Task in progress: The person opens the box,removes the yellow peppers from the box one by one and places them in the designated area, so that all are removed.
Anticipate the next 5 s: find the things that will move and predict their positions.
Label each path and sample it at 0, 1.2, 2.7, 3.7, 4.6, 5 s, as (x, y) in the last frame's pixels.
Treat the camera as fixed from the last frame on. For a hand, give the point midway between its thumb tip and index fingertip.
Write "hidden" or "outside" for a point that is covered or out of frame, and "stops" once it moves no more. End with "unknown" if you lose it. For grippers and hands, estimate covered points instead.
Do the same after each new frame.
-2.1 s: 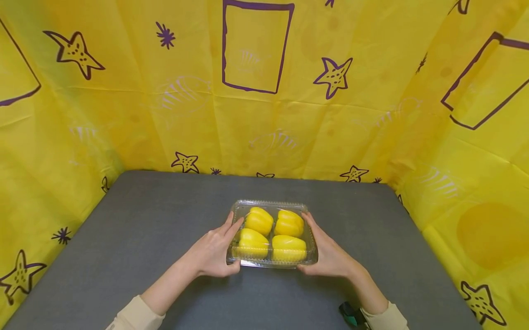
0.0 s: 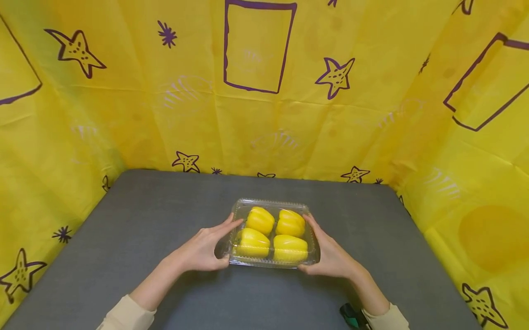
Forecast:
left hand: (231, 241) (226, 222) (231, 224) unknown
right hand: (299, 242) (304, 225) (306, 187) (302, 191) (301, 194) (301, 195)

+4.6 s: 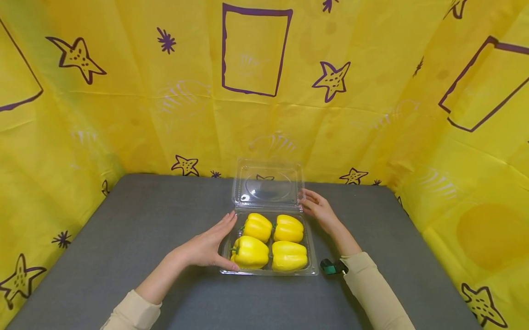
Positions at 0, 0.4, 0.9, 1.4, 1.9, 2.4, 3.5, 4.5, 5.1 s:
right hand: (299, 196) (300, 197) (307, 198) (308, 204) (292, 239) (286, 258) stops

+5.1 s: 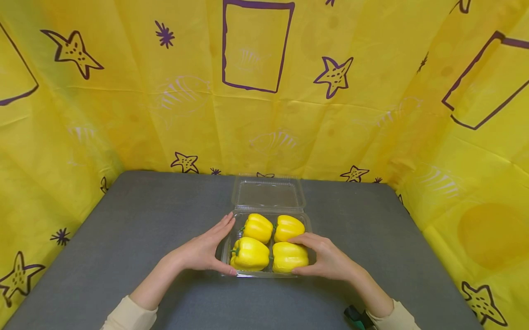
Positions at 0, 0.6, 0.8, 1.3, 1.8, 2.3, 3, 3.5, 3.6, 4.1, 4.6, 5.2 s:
yellow bell pepper: (290, 258) (290, 257) (290, 258) (291, 256) (291, 255) (291, 254) (296, 248) (303, 237) (305, 234) (312, 226) (322, 215) (326, 205)
right hand: (288, 261) (288, 261) (288, 260) (290, 257) (292, 257) (292, 255) (299, 248) (307, 238) (309, 236) (317, 227) (328, 215) (332, 204)

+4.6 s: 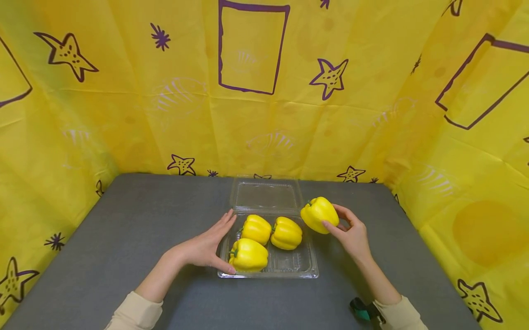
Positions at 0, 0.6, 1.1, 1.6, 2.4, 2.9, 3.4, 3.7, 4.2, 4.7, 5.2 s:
yellow bell pepper: (320, 215) (323, 205) (321, 201) (318, 201) stops
right hand: (325, 215) (329, 204) (326, 199) (322, 198) (320, 199) (321, 200) stops

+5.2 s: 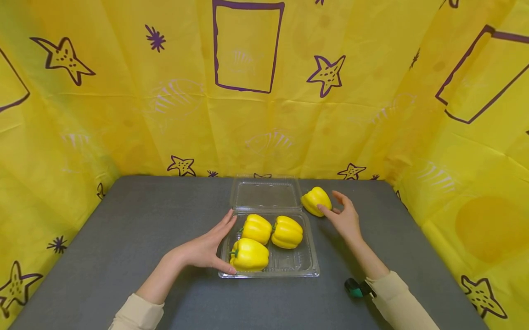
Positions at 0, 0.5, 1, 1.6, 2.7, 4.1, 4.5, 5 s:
right hand: (324, 199) (312, 206) (302, 216) (293, 222) (284, 232) (284, 235) (285, 233) (288, 228)

